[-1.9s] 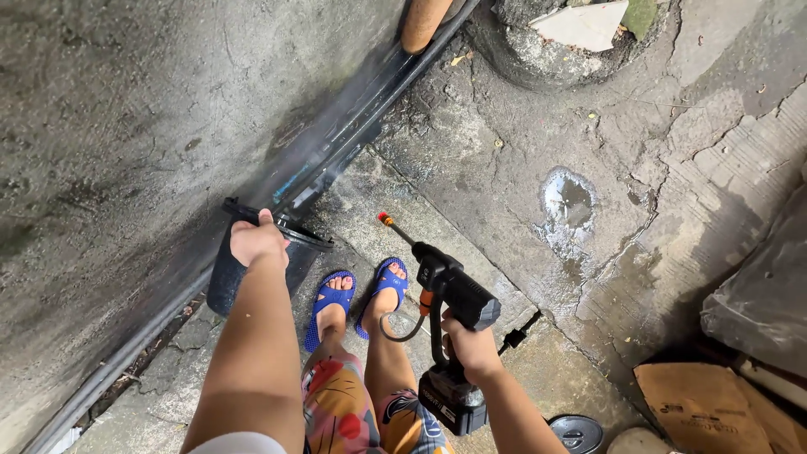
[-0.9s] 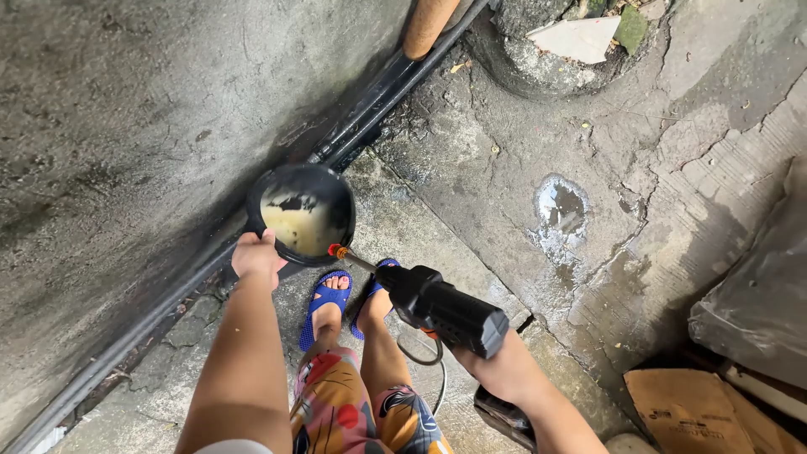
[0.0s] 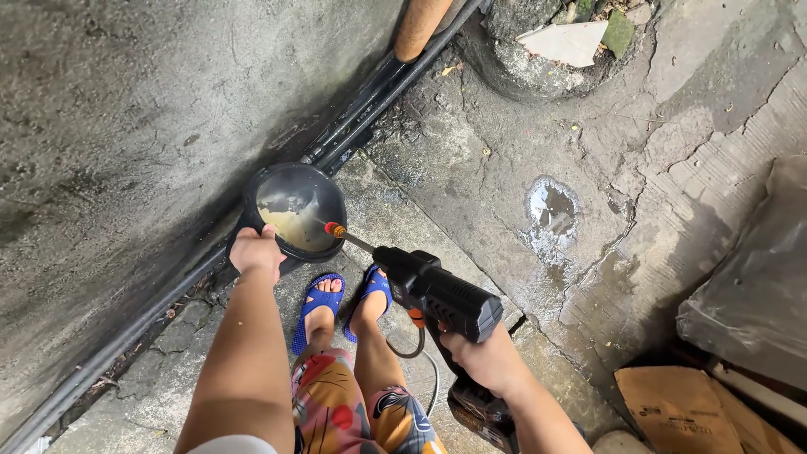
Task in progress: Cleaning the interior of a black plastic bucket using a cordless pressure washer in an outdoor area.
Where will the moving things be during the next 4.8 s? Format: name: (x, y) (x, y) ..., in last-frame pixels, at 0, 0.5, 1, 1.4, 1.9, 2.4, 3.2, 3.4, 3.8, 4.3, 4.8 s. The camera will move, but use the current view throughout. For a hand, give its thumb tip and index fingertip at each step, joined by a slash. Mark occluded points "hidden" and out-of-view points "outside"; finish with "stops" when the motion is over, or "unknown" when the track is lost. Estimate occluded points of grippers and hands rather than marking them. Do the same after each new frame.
black plastic bucket: (293, 214) (296, 212) (287, 210) (281, 206) (281, 204) (274, 203) (279, 197) (279, 198) (278, 202) (258, 212) (250, 217)
cordless pressure washer gun: (436, 295) (433, 283) (460, 254) (459, 251) (455, 245) (448, 246) (449, 228) (448, 226) (440, 230) (444, 228) (454, 232)
left hand: (265, 226)/(265, 241) (276, 219)/(275, 233) (295, 229)/(286, 239) (294, 225)/(285, 236) (295, 222)/(286, 234) (294, 217)/(284, 230) (293, 214)/(285, 228) (294, 214)/(284, 228) stops
right hand: (445, 339)/(441, 329) (447, 327)/(443, 322) (475, 291)/(480, 293) (473, 285)/(477, 288) (465, 283)/(468, 286) (462, 283)/(464, 284) (460, 263)/(464, 264) (459, 263)/(461, 265) (451, 268)/(453, 266) (456, 266)/(457, 262) (466, 270)/(466, 267)

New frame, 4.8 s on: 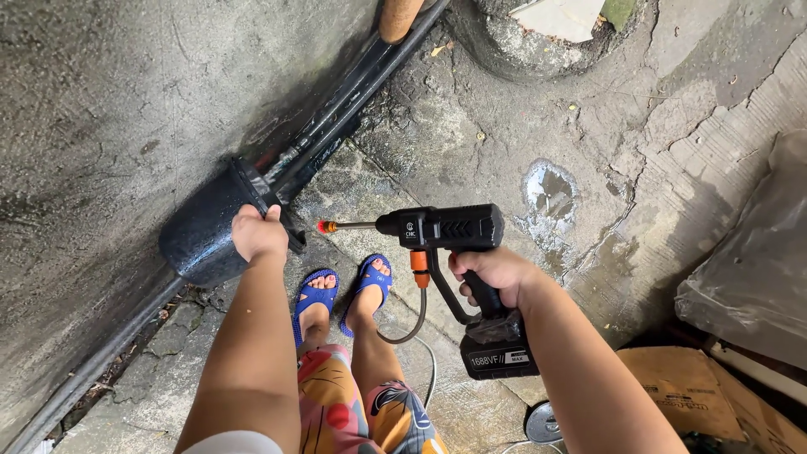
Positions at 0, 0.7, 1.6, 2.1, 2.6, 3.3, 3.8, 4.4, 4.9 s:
black plastic bucket: (227, 221) (230, 216) (250, 213) (236, 226) (231, 235) (240, 227) (246, 225) (239, 209) (261, 203)
cordless pressure washer gun: (441, 232) (430, 225) (431, 253) (429, 261) (424, 269) (435, 264) (445, 279) (448, 274) (444, 242)
left hand: (274, 209)/(264, 223) (271, 209)/(263, 223) (283, 203)/(276, 215) (267, 214)/(259, 228) (261, 221)/(254, 236) (265, 216)/(259, 231) (266, 210)/(262, 228) (240, 218)/(240, 235) (261, 217)/(252, 233)
right hand: (455, 272)/(456, 268) (444, 265)/(445, 262) (427, 285)/(430, 291) (424, 297)/(425, 301) (416, 310)/(412, 314) (433, 298)/(430, 306) (447, 324)/(448, 328) (459, 326)/(460, 326) (445, 285)/(449, 290)

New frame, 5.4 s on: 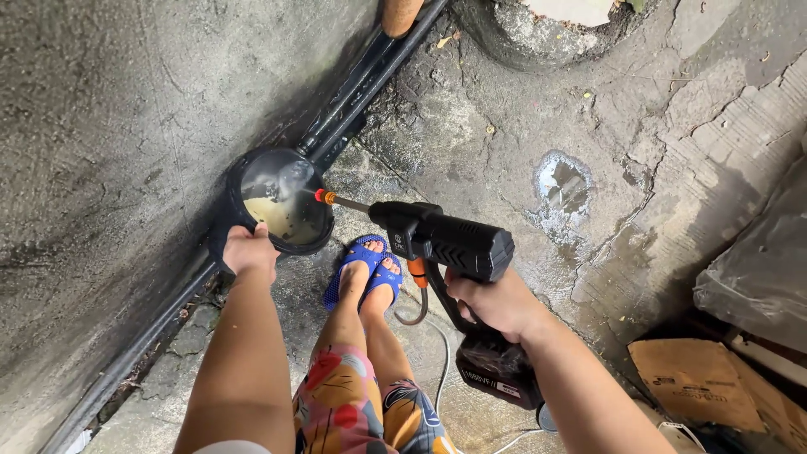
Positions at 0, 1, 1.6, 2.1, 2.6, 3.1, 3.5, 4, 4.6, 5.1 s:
black plastic bucket: (275, 207) (256, 214) (253, 217) (251, 217) (260, 213) (273, 209) stops
cordless pressure washer gun: (444, 241) (452, 217) (456, 215) (453, 221) (452, 223) (443, 220) (443, 219) (442, 218) (450, 206) (451, 210)
right hand: (444, 287)/(452, 297) (471, 264)/(476, 261) (471, 259)/(476, 257) (466, 263)/(471, 262) (464, 267)/(470, 266) (452, 265)/(458, 266) (452, 263)/(457, 265) (456, 262)/(461, 261) (469, 253)/(474, 249) (467, 254)/(472, 251)

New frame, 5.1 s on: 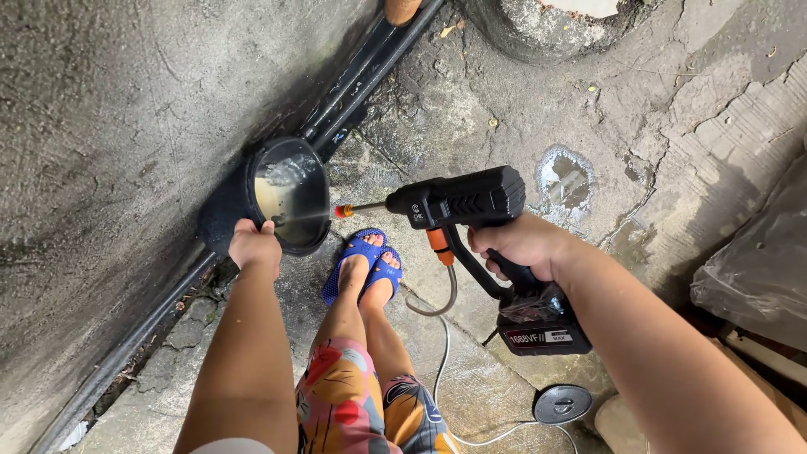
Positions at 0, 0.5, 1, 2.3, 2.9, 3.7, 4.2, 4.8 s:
black plastic bucket: (270, 198) (268, 197) (262, 201) (270, 200) (288, 200) (287, 204) (280, 205) (309, 190)
cordless pressure washer gun: (458, 204) (457, 202) (451, 206) (463, 213) (458, 221) (463, 216) (467, 216) (477, 230)
left hand: (271, 221)/(266, 235) (274, 218)/(268, 232) (273, 219)/(266, 233) (274, 220)/(267, 235) (275, 216)/(274, 230) (277, 211)/(275, 225) (278, 203)/(272, 219) (290, 209)/(285, 223)
right hand: (473, 249)/(479, 246) (476, 251)/(481, 247) (465, 250)/(471, 248) (483, 259)/(483, 255) (468, 263)/(467, 257) (467, 260)/(468, 256) (471, 260)/(474, 260) (478, 278)/(480, 276)

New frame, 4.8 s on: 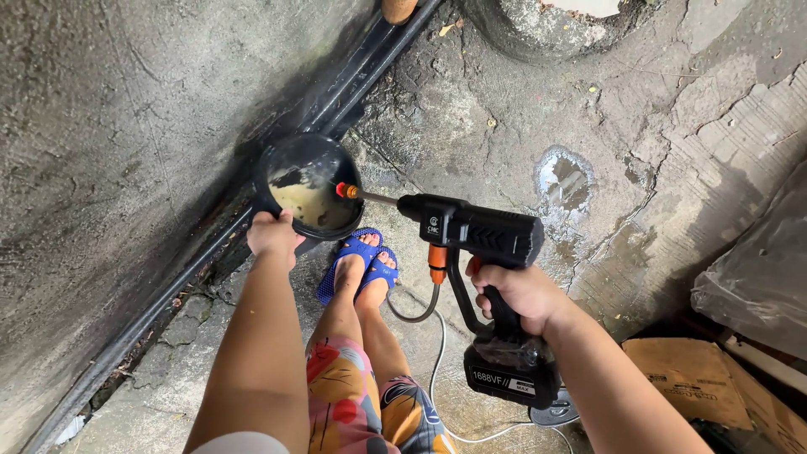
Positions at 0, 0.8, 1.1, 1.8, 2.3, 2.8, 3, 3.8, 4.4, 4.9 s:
black plastic bucket: (306, 189) (323, 188) (300, 189) (254, 210) (266, 198) (278, 193) (282, 195) (285, 216) (267, 242) (255, 246)
cordless pressure washer gun: (473, 232) (455, 239) (470, 236) (475, 223) (485, 221) (456, 226) (445, 223) (491, 258) (478, 278) (475, 271)
left hand: (286, 208)/(282, 222) (293, 210)/(291, 221) (284, 212)/(282, 222) (269, 222)/(258, 231) (269, 225)/(263, 238) (263, 225)/(261, 235) (263, 225)/(260, 236) (280, 197)/(279, 214) (257, 193)/(258, 212) (252, 205)/(245, 225)
right hand: (474, 281)/(476, 279) (463, 284)/(473, 288) (483, 284)/(491, 288) (490, 272)/(500, 276) (507, 272)/(509, 269) (470, 276)/(474, 271) (455, 269)/(459, 265) (485, 313)/(478, 299) (473, 323)/(474, 319) (460, 307)/(457, 308)

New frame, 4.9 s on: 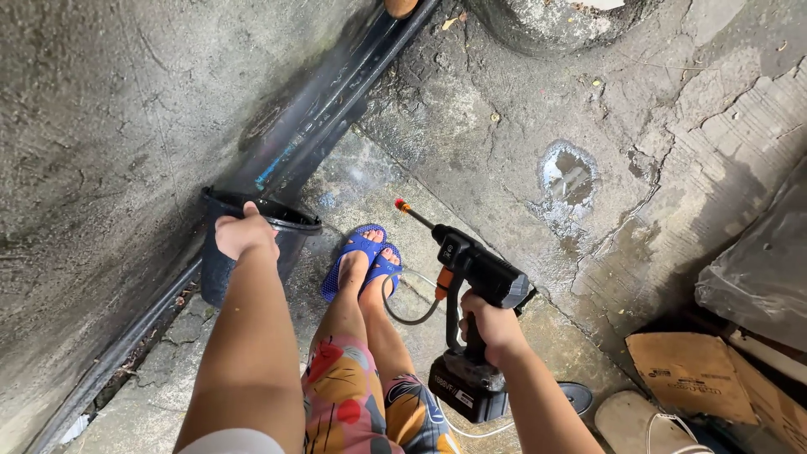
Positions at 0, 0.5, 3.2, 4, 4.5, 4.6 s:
black plastic bucket: (257, 246) (258, 237) (328, 257) (324, 208) (289, 212) (283, 215)
cordless pressure washer gun: (480, 270) (481, 273) outside outside (440, 447) (439, 443)
left hand: (254, 204)/(247, 225) (263, 206)/(247, 227) (272, 222)/(271, 207) (268, 268)/(263, 262) (277, 257)/(265, 262) (278, 256)/(265, 258)
right hand: (465, 306)/(463, 308) (466, 307)/(466, 307) outside outside outside outside

